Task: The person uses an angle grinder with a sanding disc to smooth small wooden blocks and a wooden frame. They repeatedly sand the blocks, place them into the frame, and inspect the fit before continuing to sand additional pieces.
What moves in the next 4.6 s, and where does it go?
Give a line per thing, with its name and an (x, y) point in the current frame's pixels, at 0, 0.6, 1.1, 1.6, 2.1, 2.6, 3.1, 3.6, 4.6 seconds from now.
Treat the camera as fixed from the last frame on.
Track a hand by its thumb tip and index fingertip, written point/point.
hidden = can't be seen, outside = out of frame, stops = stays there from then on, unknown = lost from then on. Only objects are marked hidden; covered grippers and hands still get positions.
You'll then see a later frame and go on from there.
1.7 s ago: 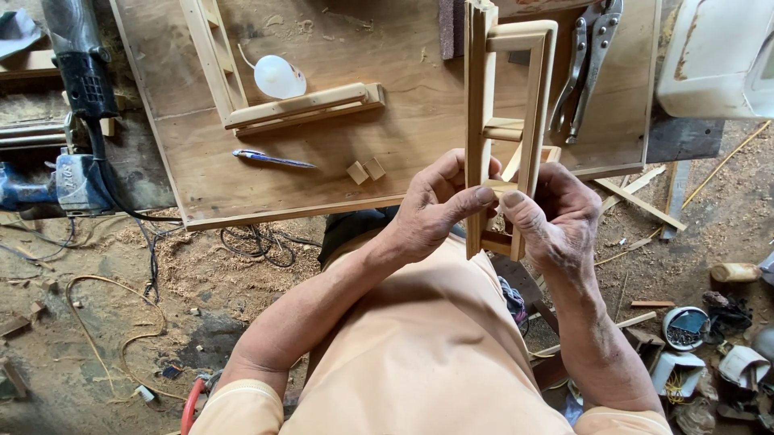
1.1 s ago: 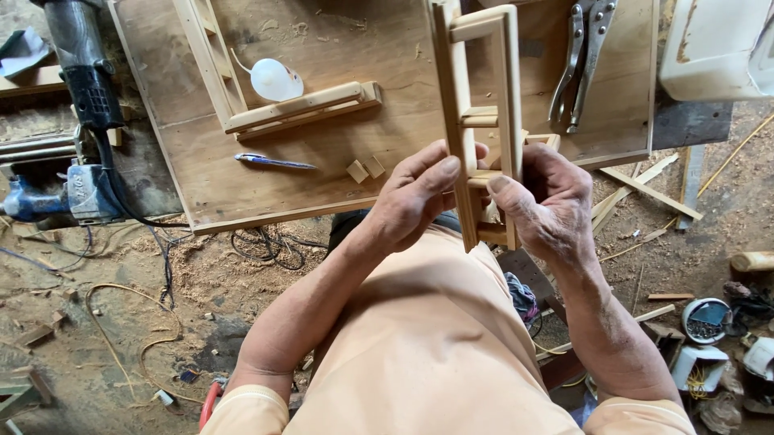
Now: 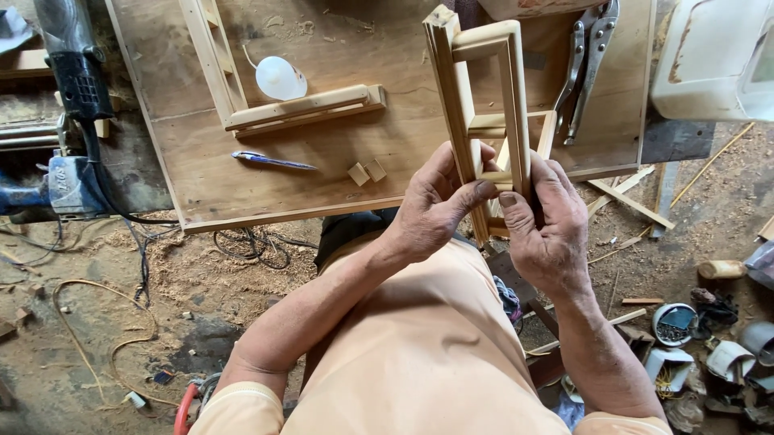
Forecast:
ladder-like wooden frame: (486, 123) (483, 135) (492, 129) (480, 135) (468, 133) (474, 133) (488, 124) (491, 126) (506, 126)
small wooden spacer block: (496, 180) (497, 184) (505, 175) (498, 180) (488, 178) (496, 177) (504, 172) (510, 171) (523, 174)
left hand: (493, 184)/(489, 148) (498, 192)/(493, 155) (505, 183)/(500, 148) (478, 198)/(442, 129) (495, 188)/(488, 157) (506, 190)/(504, 155) (508, 178)/(505, 156) (517, 182)/(513, 151) (524, 186)/(522, 149)
right hand: (502, 186)/(517, 143) (513, 193)/(520, 151) (519, 176)/(529, 137) (493, 181)/(502, 157) (479, 180)/(492, 149) (492, 188)/(514, 151) (510, 170)/(525, 151) (509, 170)/(524, 142) (529, 179)/(538, 142)

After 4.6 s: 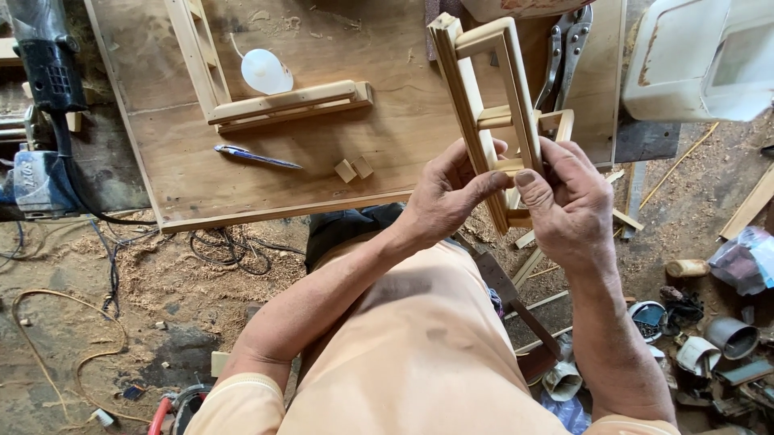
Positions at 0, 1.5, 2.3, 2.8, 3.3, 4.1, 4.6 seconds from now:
ladder-like wooden frame: (492, 118) (528, 152) (499, 139) (475, 142) (475, 145) (489, 146) (484, 159)
small wooden spacer block: (509, 166) (539, 194) (522, 182) (502, 181) (501, 181) (521, 182) hidden
left hand: (510, 177)/(507, 141) (534, 206)/(533, 188) (493, 197)/(511, 151) (485, 184)/(487, 161) (498, 192)/(496, 165) (493, 183)/(508, 152) (511, 185)/(507, 180)
right hand: (515, 170)/(523, 134) (559, 205)/(548, 164) (538, 180)/(545, 151) (518, 186)/(528, 151) (516, 184)/(526, 153) (540, 180)/(537, 136) (518, 179)/(512, 149)

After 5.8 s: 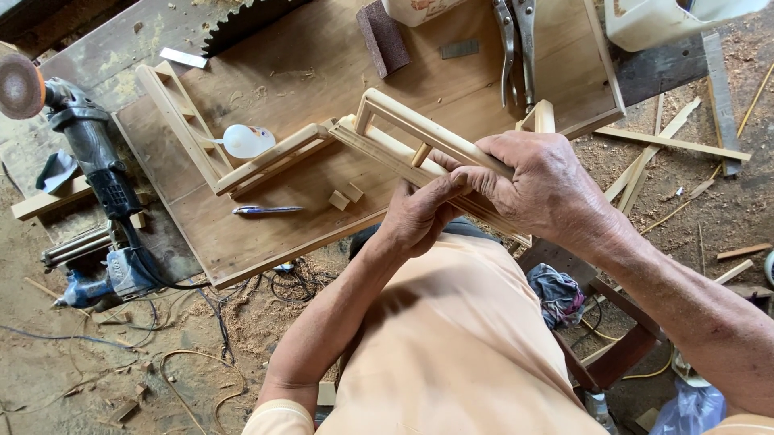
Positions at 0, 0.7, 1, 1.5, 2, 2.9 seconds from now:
ladder-like wooden frame: (429, 157) (424, 159) (433, 145) (432, 132) (395, 131) (402, 135)
small wooden spacer block: hidden (467, 183) (468, 171) (453, 155) hidden hidden
left hand: (461, 178)/(467, 175) (439, 184)/(455, 182) (378, 212)/(387, 184) (301, 254)/(289, 226) (226, 272)/(212, 252) (106, 285)/(107, 274)
right hand: (460, 169)/(505, 182) (481, 171)/(468, 155) (490, 181)/(476, 140) (466, 163)/(463, 134) (424, 160)/(418, 143) (427, 168)/(427, 153)

